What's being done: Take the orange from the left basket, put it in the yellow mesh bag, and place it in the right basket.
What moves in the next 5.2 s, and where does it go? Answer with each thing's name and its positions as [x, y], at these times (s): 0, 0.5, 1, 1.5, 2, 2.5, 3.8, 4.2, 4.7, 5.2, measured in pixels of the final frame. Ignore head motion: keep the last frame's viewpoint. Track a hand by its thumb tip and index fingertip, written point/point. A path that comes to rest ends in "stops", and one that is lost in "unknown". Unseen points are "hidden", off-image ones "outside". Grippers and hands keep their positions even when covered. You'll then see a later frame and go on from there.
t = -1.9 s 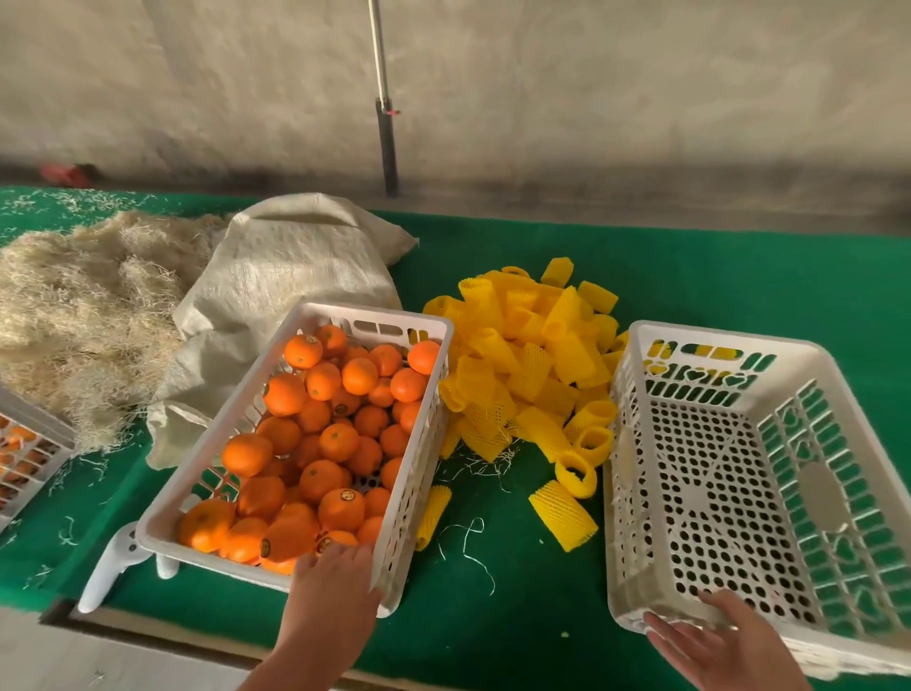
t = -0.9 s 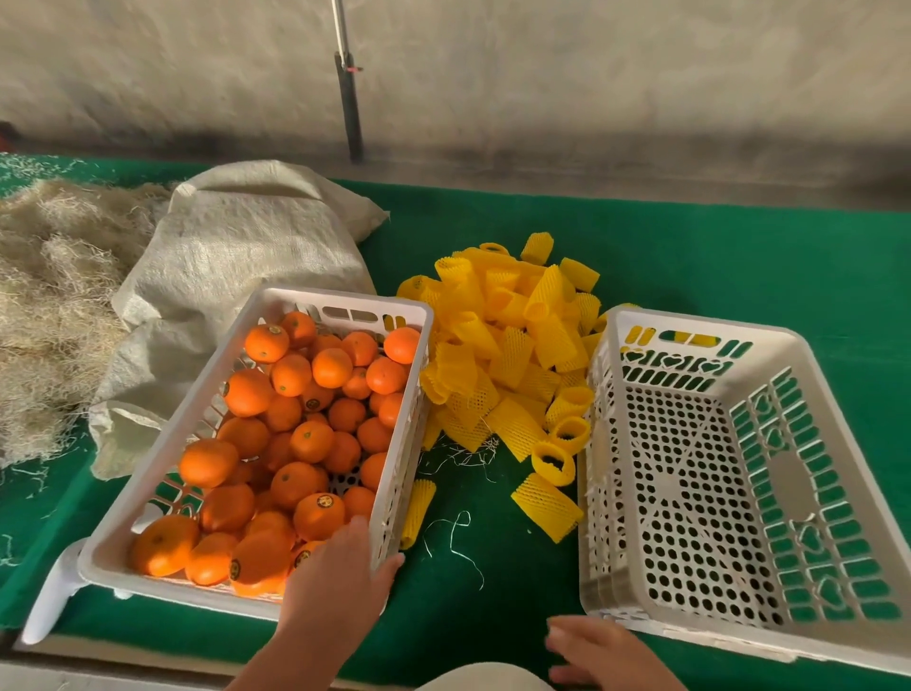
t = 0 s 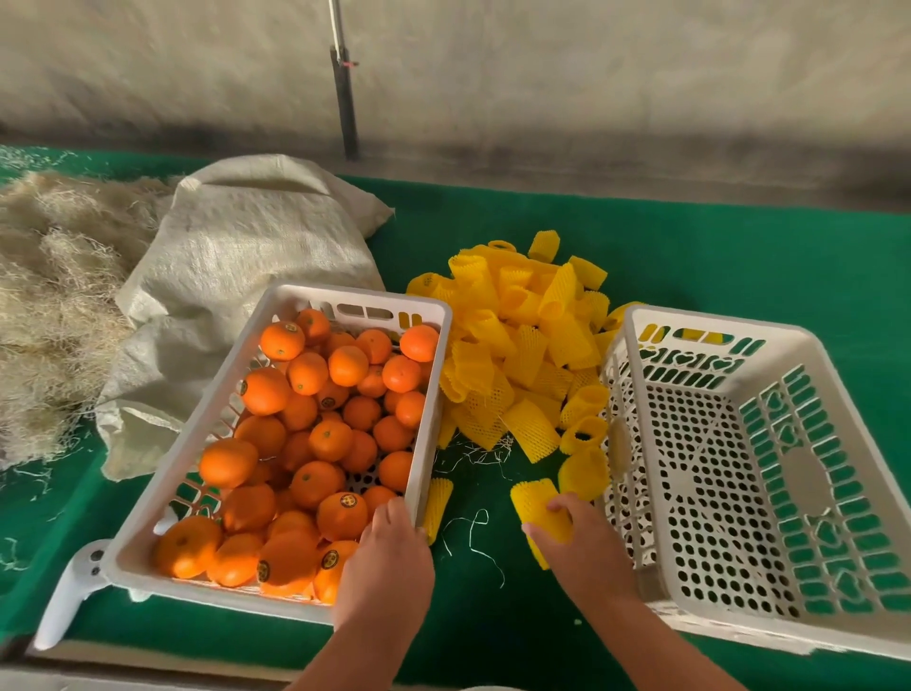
orange with sticker: [288, 561] [304, 547] [321, 533] [338, 518] [497, 607] [546, 555] [535, 473] [545, 479] [548, 483] [534, 477]
yellow mesh sleeve: [541, 517] [513, 540] [499, 554] [515, 545] [517, 504] [531, 471] [540, 479] [540, 458] [542, 459] [513, 451]
left hand: [427, 522]/[414, 517] [356, 547]/[345, 514] [353, 579]/[350, 533] [366, 540]/[335, 490] [515, 649]/[522, 534] [569, 572]/[538, 502] [554, 465]/[532, 461] [586, 486]/[531, 452] [580, 507]/[531, 457] [567, 490]/[508, 446]
right hand: [528, 523]/[546, 507] [497, 585]/[518, 531] [504, 545]/[500, 543] [523, 542]/[524, 561] [530, 493]/[529, 498] [556, 496]/[545, 455] [559, 492]/[560, 425] [557, 494]/[561, 423] [554, 506]/[563, 429] [542, 518]/[549, 446]

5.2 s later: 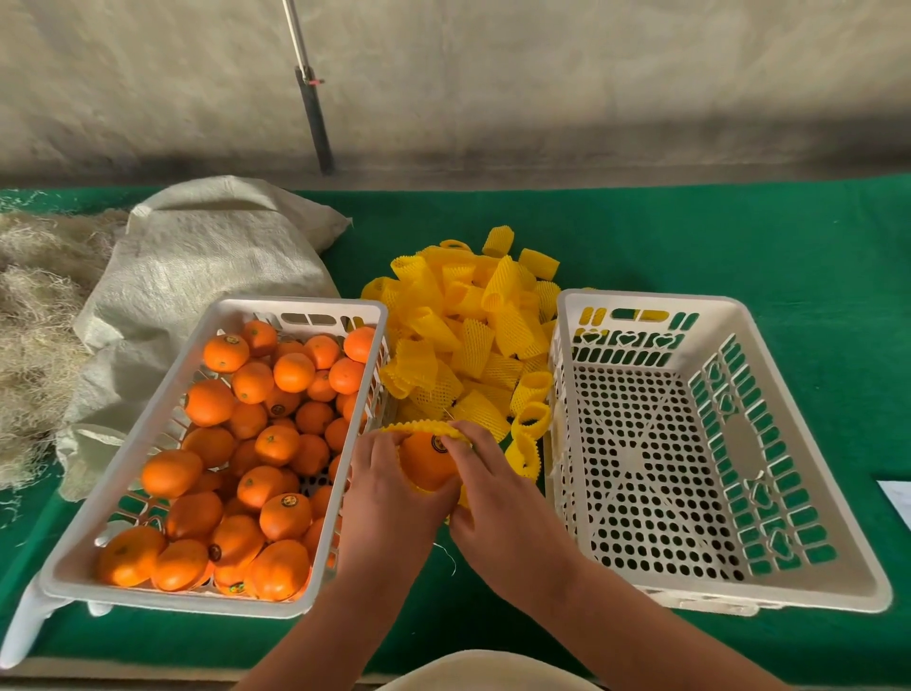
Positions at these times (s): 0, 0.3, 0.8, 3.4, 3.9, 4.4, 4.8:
orange with sticker: [427, 459] [401, 462] [436, 460] hidden [670, 377] stops
yellow mesh sleeve: [431, 439] [418, 451] [443, 457] hidden [671, 377] stops
left hand: [466, 469]/[410, 433] [423, 485]/[386, 438] [455, 508]/[417, 446] unknown
right hand: [440, 498]/[442, 428] [434, 520]/[420, 450] [414, 480]/[473, 394] unknown

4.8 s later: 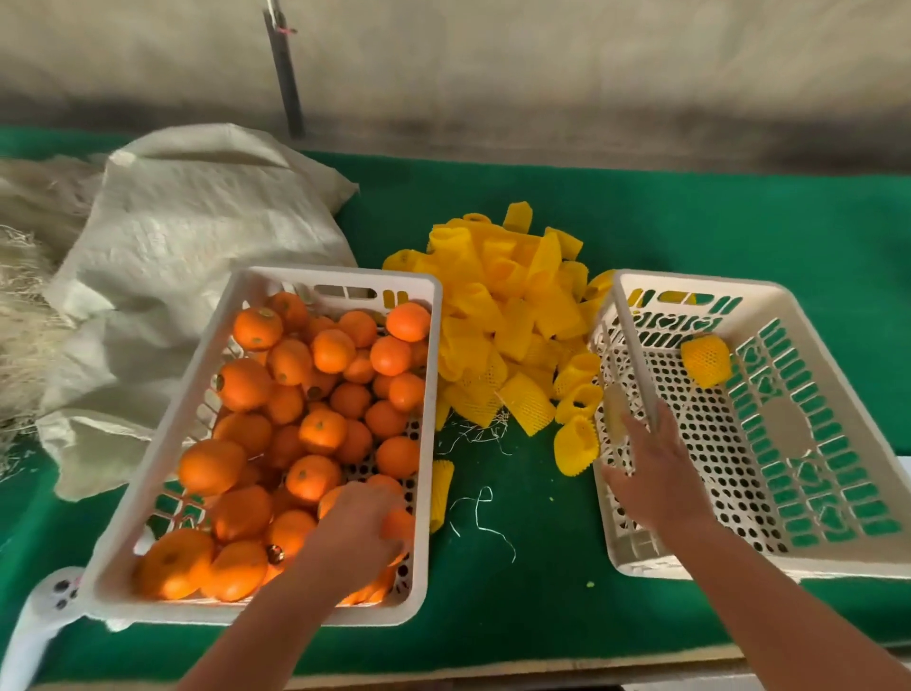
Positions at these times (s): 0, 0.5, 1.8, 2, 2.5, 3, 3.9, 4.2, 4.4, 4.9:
orange with sticker: hidden hidden [377, 456] [396, 458] [478, 472] [499, 487] [507, 533] [524, 558] [511, 538] [476, 450]
yellow mesh sleeve: [575, 446] [575, 446] [575, 446] [568, 437] [541, 420] [514, 444] [491, 450] [513, 469] [518, 476] [508, 499]
left hand: [405, 537]/[412, 501] [373, 578]/[402, 506] [371, 432]/[401, 447] [423, 463]/[395, 424] [518, 509]/[478, 425] [531, 523]/[507, 431] [545, 582]/[524, 461] [560, 603]/[537, 475] [552, 577]/[515, 464] [494, 439]/[474, 422]
right hand: [603, 463]/[626, 404] [598, 467]/[621, 412] [597, 456]/[603, 419] [550, 437]/[551, 432] [544, 426]/[564, 415] [540, 428]/[542, 421] [529, 457]/[516, 445] [518, 463]/[533, 467] [542, 472]/[556, 467] [531, 523]/[504, 483]

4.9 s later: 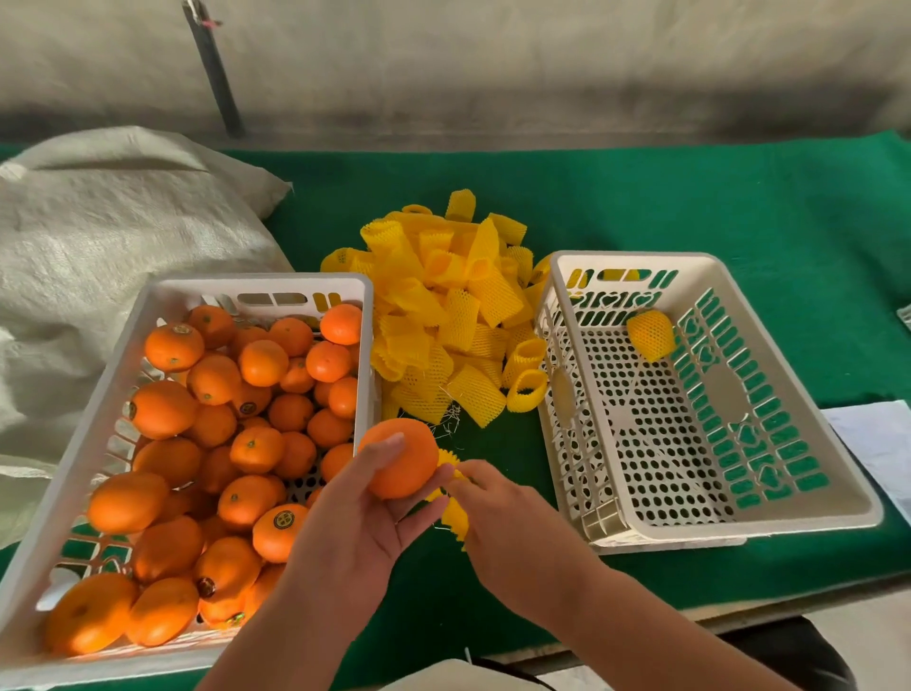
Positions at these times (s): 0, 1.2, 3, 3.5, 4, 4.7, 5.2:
orange with sticker: [397, 457] [397, 481] hidden hidden [611, 339] stops
yellow mesh sleeve: [453, 499] [425, 475] hidden hidden [611, 339] stops
orange with sticker: [282, 533] [282, 533] [282, 533] [282, 533] [282, 533] [240, 498] [294, 493]
left hand: [407, 446]/[397, 427] [413, 512]/[386, 436] unknown
right hand: [465, 524]/[436, 486] [449, 522]/[487, 422] unknown

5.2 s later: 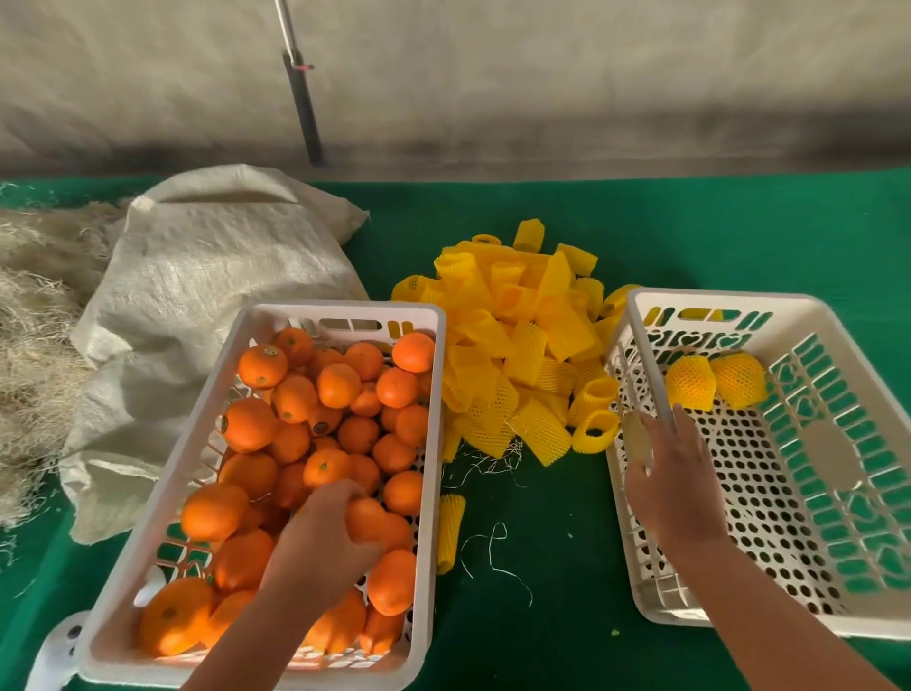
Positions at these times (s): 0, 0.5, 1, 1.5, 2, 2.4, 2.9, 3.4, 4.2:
orange with sticker: [363, 520] [482, 497] [491, 499] [508, 530] [525, 587] [526, 571] [528, 550] [529, 529] [508, 530]
yellow mesh sleeve: [541, 430] [529, 407] [515, 409] [526, 475] [536, 533] [549, 547] [565, 597] [559, 548] [524, 506]
left hand: [388, 544]/[373, 492] [525, 529]/[489, 459] [526, 530]/[496, 459] [543, 568]/[526, 463] [564, 624]/[527, 511] unknown
right hand: [642, 465]/[641, 418] [503, 458]/[505, 443] [496, 429]/[488, 391] [538, 462]/[535, 449] [595, 527]/[603, 517] [556, 553]/[552, 524] [589, 559]/[577, 564] [556, 576]/[556, 520] [520, 585]/[515, 516]

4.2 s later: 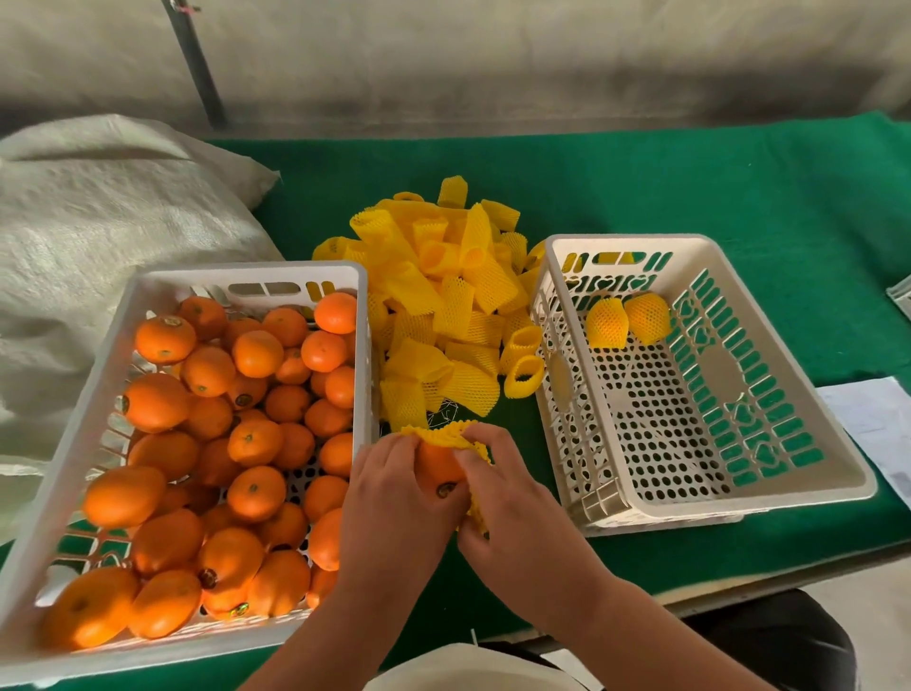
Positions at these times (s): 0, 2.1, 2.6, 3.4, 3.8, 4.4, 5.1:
orange with sticker: [438, 467] [615, 299] [568, 312] [561, 323] stops
yellow mesh sleeve: [455, 446] [616, 294] [569, 308] [559, 323] stops
small orange: [336, 313] [336, 313] [336, 313] [336, 313] [336, 313] [340, 308] [395, 288]
right hand: [451, 513]/[440, 450] [606, 292]/[630, 279] [558, 309]/[585, 292] [560, 365]/[554, 333] [550, 359]/[557, 337] [539, 357]/[553, 334] [532, 361]/[550, 330]

